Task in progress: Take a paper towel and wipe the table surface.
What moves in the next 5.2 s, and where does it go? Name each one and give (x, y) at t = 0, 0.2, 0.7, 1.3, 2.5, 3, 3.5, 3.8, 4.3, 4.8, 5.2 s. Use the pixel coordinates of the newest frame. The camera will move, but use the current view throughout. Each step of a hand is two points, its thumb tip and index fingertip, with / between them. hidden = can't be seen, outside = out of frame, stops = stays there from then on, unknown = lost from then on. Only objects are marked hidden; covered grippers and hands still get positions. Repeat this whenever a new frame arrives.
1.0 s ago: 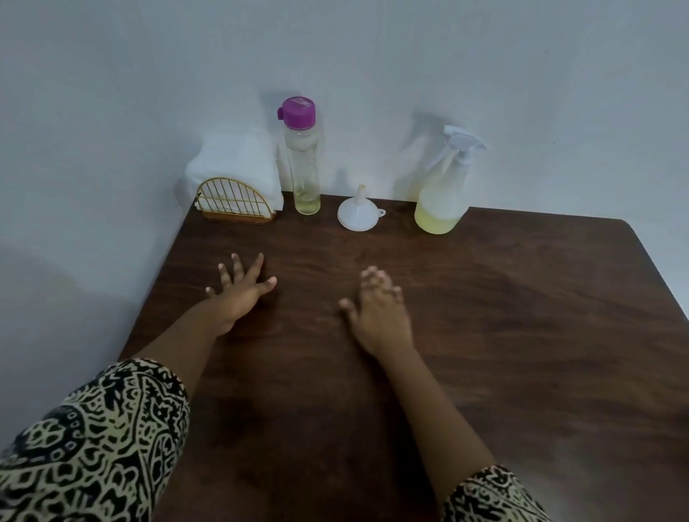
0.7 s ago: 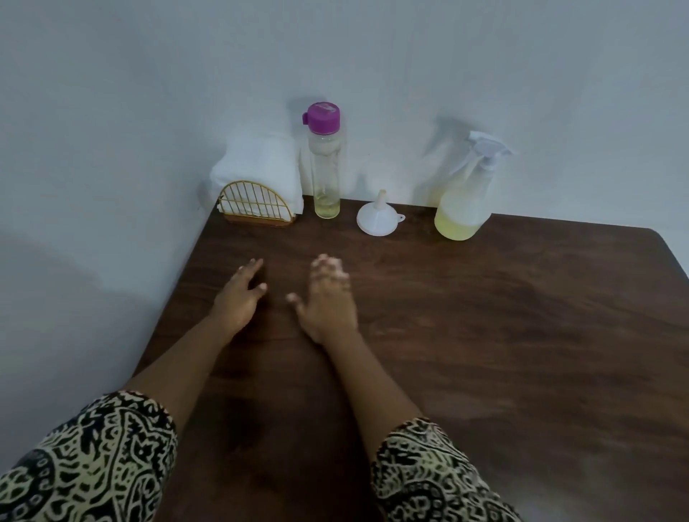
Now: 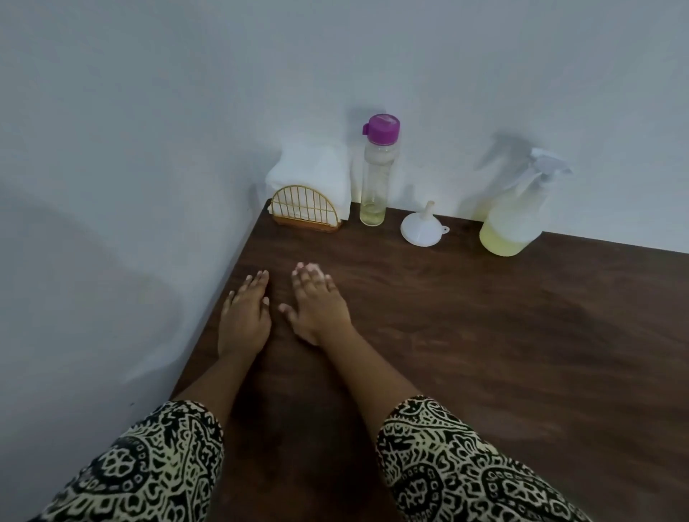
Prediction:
crumpled white paper towel: (312, 271) (395, 280) (305, 306) (295, 377) (395, 479) (501, 501) (614, 450) (456, 407) (652, 431) outside outside
left hand: (261, 299)/(262, 270) (259, 299)/(261, 269) (247, 323)/(240, 296) (228, 430)/(232, 391) (279, 512)/(264, 470) outside/(329, 495) outside/(330, 492) (376, 495)/(346, 455) (415, 471)/(390, 427) (455, 503)/(436, 455) outside
right hand: (286, 301)/(302, 265) (361, 302)/(383, 271) (270, 342)/(285, 301) (268, 434)/(272, 380) outside/(369, 471) outside/(482, 479) (552, 452)/(595, 430) (429, 446)/(442, 393) (603, 436)/(627, 409) outside outside

